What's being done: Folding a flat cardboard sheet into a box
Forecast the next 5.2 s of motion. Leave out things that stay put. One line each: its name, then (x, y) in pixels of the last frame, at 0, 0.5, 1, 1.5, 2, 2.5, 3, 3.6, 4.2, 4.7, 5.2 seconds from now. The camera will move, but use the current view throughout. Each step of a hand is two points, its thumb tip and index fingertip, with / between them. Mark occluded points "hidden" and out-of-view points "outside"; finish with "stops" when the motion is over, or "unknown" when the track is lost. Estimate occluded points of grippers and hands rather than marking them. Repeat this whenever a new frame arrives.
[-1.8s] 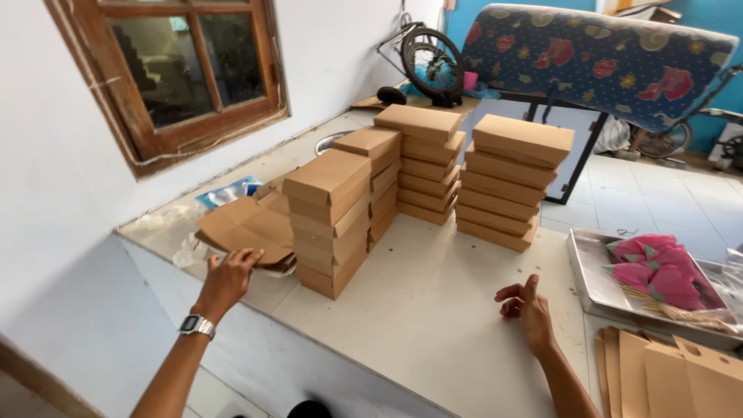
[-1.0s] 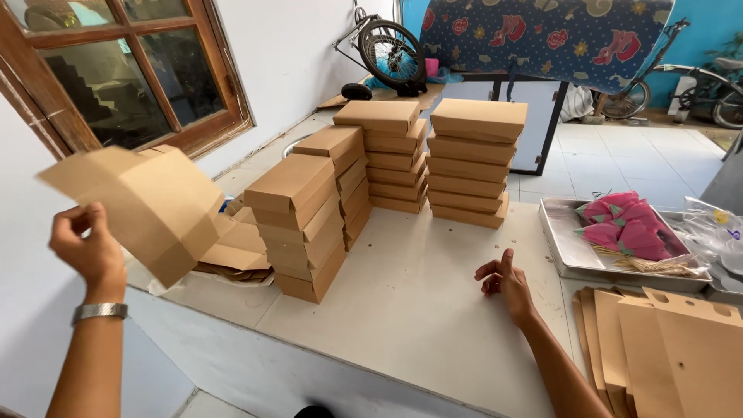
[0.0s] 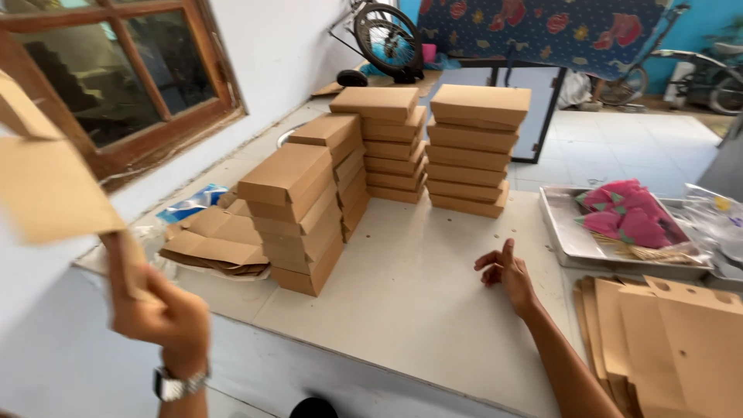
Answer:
flat brown cardboard box blank: (58, 192) (456, 304) (455, 293) (419, 228) (429, 333) (462, 298) (465, 307) (465, 298) (468, 301) (459, 311) (455, 316)
left hand: (138, 268)/(120, 237) outside/(486, 363) (449, 272)/(411, 213) (419, 199)/(426, 185) (459, 332)/(464, 306) (487, 295)/(479, 266) (473, 284)/(473, 280) (456, 257)/(467, 271) (461, 356)/(465, 333) (449, 407)/(459, 355) (426, 383)/(442, 363)
right hand: (512, 239)/(478, 266) (547, 232)/(536, 259) (516, 236)/(517, 230) (561, 232)/(521, 237) (572, 237)/(529, 239) (484, 259)/(478, 272) (458, 406)/(465, 349) (490, 350)/(472, 336) (441, 404)/(456, 343) outside/(458, 354) (484, 399)/(482, 372)

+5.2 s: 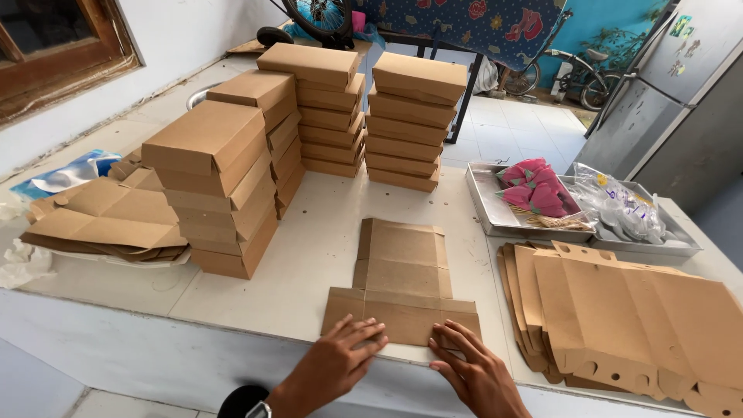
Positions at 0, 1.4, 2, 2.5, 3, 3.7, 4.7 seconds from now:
flat brown cardboard box blank: (401, 290) (392, 281) (402, 278) (402, 281) (401, 283) (405, 316) (403, 308)
left hand: (375, 359)/(390, 338) (373, 291)/(369, 273) (394, 328)/(395, 307) (400, 319)/(383, 325) (392, 333)/(399, 315) (356, 237)/(363, 245) (392, 258)/(386, 226)
right hand: (430, 366)/(427, 341) (414, 288)/(412, 270) (403, 303)/(414, 289) (413, 320)/(408, 285) (429, 323)/(427, 280) (430, 404)/(436, 376) (413, 225)/(414, 226)

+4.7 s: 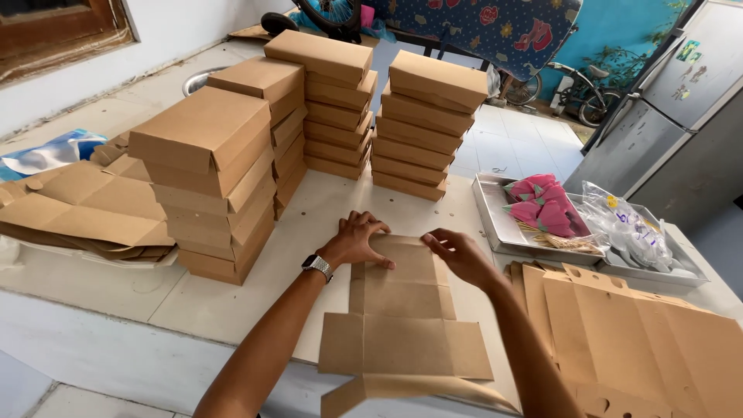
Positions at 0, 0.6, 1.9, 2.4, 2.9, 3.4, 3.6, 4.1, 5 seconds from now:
flat brown cardboard box blank: (403, 325) (390, 333) (396, 342) (392, 341) (397, 334) (406, 339) (403, 363) (398, 362) (403, 287)
left hand: (394, 270)/(389, 235) (398, 279)/(393, 242) (405, 265)/(407, 264) (397, 268)/(396, 259) (402, 246)/(401, 233) (402, 355)/(407, 331) (404, 359)/(411, 331) (405, 313)/(406, 285) (401, 239)/(400, 232)
right hand: (422, 238)/(420, 239) (421, 267)/(428, 251) (421, 268)/(416, 268) (425, 268)/(422, 264) (425, 250)/(425, 251) (429, 259)/(442, 257) (436, 305)/(431, 308) (411, 351)/(406, 324) (427, 248)/(425, 247)

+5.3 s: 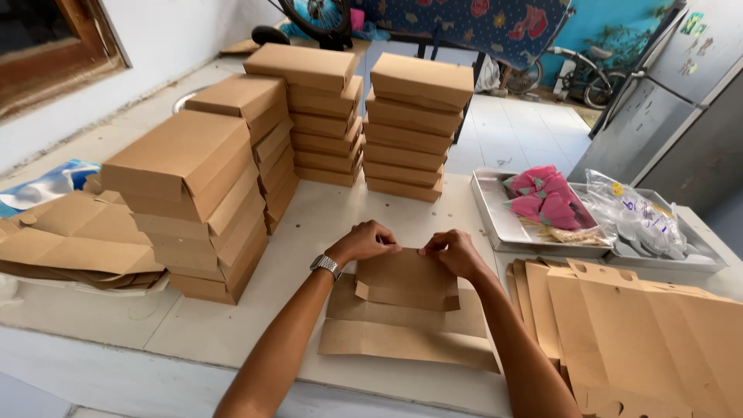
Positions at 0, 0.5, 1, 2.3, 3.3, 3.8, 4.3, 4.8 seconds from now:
flat brown cardboard box blank: (406, 307) (405, 312) (392, 296) (412, 270) (383, 272) (377, 273) (375, 274) (379, 298)
left hand: (400, 253)/(397, 251) (397, 253)/(395, 251) (383, 237)/(382, 237) (385, 252)/(381, 216) (424, 269)/(430, 245) (434, 283)/(438, 276) (432, 258)/(439, 247) (428, 254)/(418, 238)
right hand: (428, 252)/(423, 253) (427, 253)/(424, 258) (446, 229)/(446, 229) (468, 255)/(466, 235) (442, 266)/(447, 267) (452, 270)/(449, 262) (446, 259)/(446, 263) (449, 269)/(453, 271)

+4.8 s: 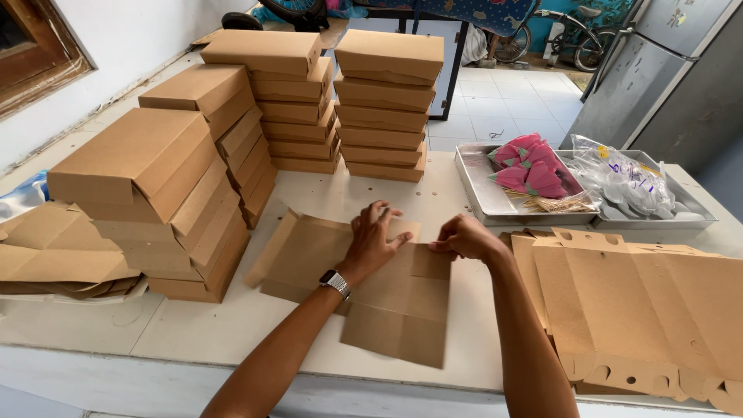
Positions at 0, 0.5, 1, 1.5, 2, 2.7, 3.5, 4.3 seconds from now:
flat brown cardboard box blank: (366, 282) (383, 281) (383, 285) (389, 285) (388, 291) (387, 291) stops
left hand: (411, 234)/(401, 218) (403, 248)/(384, 222) (391, 249)/(390, 217) (392, 252)/(394, 222) (395, 263)/(400, 264) (395, 250)/(402, 244) (382, 256)/(378, 233) (391, 274)/(392, 258)
right hand: (434, 247)/(438, 249) (432, 249)/(434, 247) (432, 250)/(430, 243) (438, 247)/(431, 228) (415, 271)/(424, 264) (416, 265)/(420, 260) (408, 260)/(411, 250) (404, 260)/(407, 249)

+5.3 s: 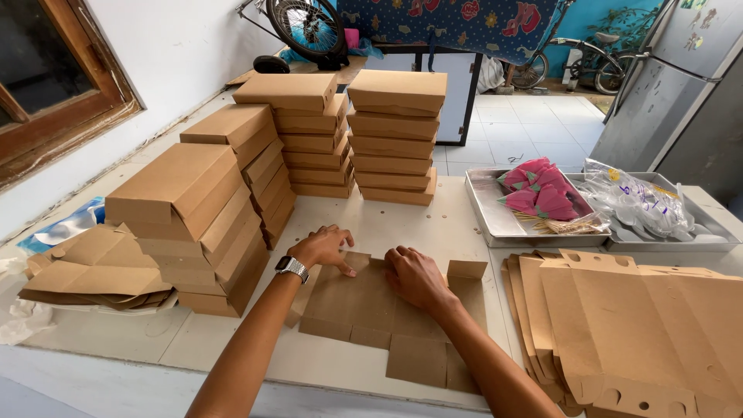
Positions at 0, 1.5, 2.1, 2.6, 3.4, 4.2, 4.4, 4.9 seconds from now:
flat brown cardboard box blank: (392, 313) (394, 317) (387, 312) (385, 312) (385, 314) (383, 327) (402, 339) (394, 373)
left hand: (353, 280)/(349, 249) (363, 287)/(364, 275) (318, 265)/(320, 253) (317, 264)/(325, 246) (316, 274)/(313, 274) (310, 323)/(306, 305) (338, 382)/(310, 380) (398, 319)/(393, 324)
right hand: (388, 271)/(390, 266) (390, 269)/(387, 268) (392, 268)/(389, 267) (390, 270)/(388, 270) (388, 271)/(385, 270) (403, 251)/(413, 260) (391, 355)/(396, 330) (379, 407)/(380, 376)

